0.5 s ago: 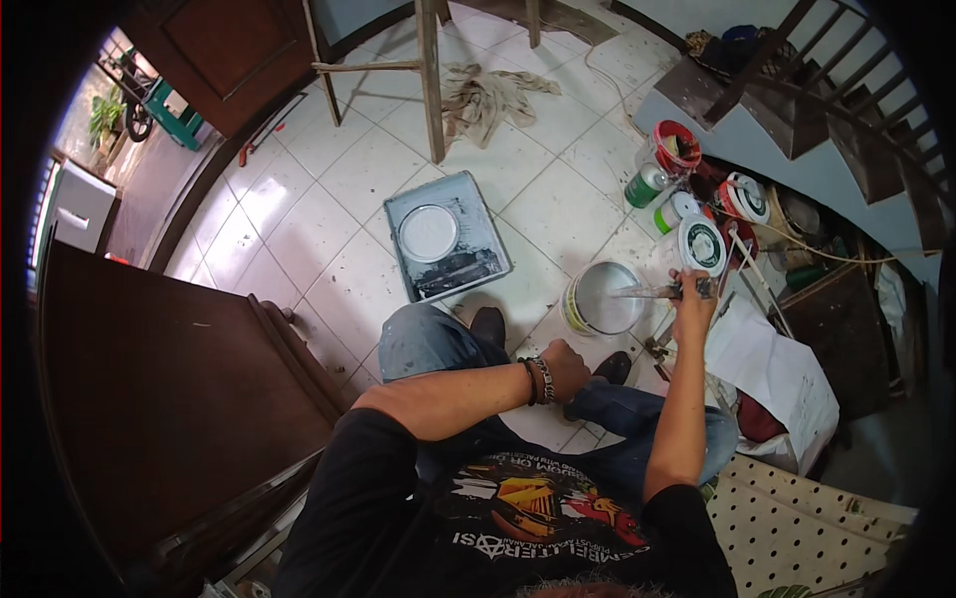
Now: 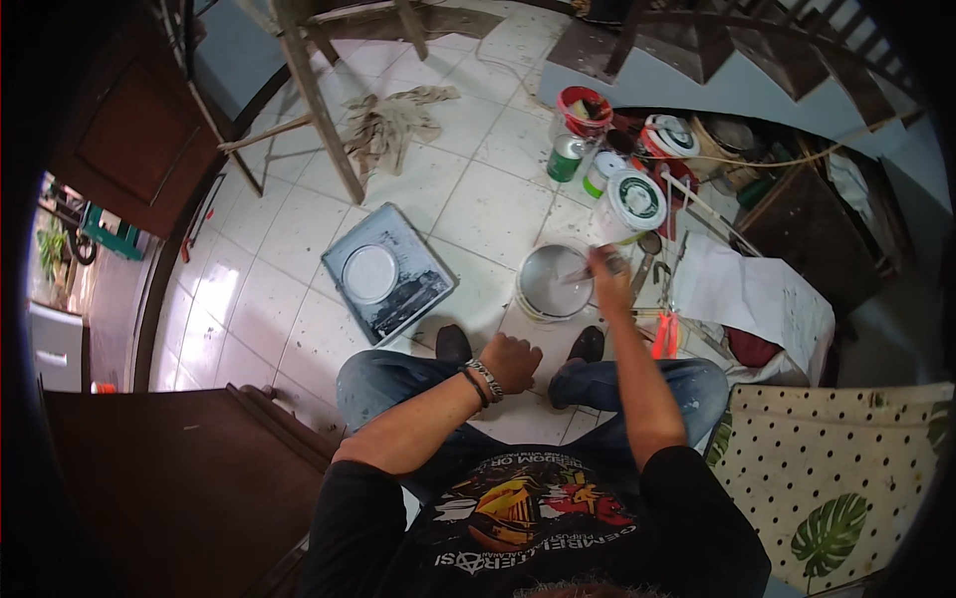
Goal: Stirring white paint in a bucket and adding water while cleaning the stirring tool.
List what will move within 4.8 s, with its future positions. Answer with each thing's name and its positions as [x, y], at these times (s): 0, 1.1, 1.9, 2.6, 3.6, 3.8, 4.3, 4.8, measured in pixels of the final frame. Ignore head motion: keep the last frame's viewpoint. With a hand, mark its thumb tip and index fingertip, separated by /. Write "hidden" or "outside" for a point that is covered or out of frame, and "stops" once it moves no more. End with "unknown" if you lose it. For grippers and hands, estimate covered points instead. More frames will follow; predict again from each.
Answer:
paint-coated stirring stick: [589, 271] [577, 274] [570, 279] [582, 280] [575, 252] [567, 253] [572, 257] [595, 252]
left hand: [529, 383]/[528, 360] [531, 401]/[531, 376] [539, 404]/[540, 377] [538, 398]/[539, 372] [526, 391]/[523, 366] [526, 385]/[523, 361] [528, 391]/[526, 367] [528, 393]/[525, 368]
right hand: [591, 245]/[591, 255] [576, 246]/[579, 259] [574, 249]/[575, 262] [587, 245]/[587, 260] [575, 203]/[576, 221] [566, 204]/[569, 219] [572, 209]/[574, 223] [597, 210]/[595, 227]

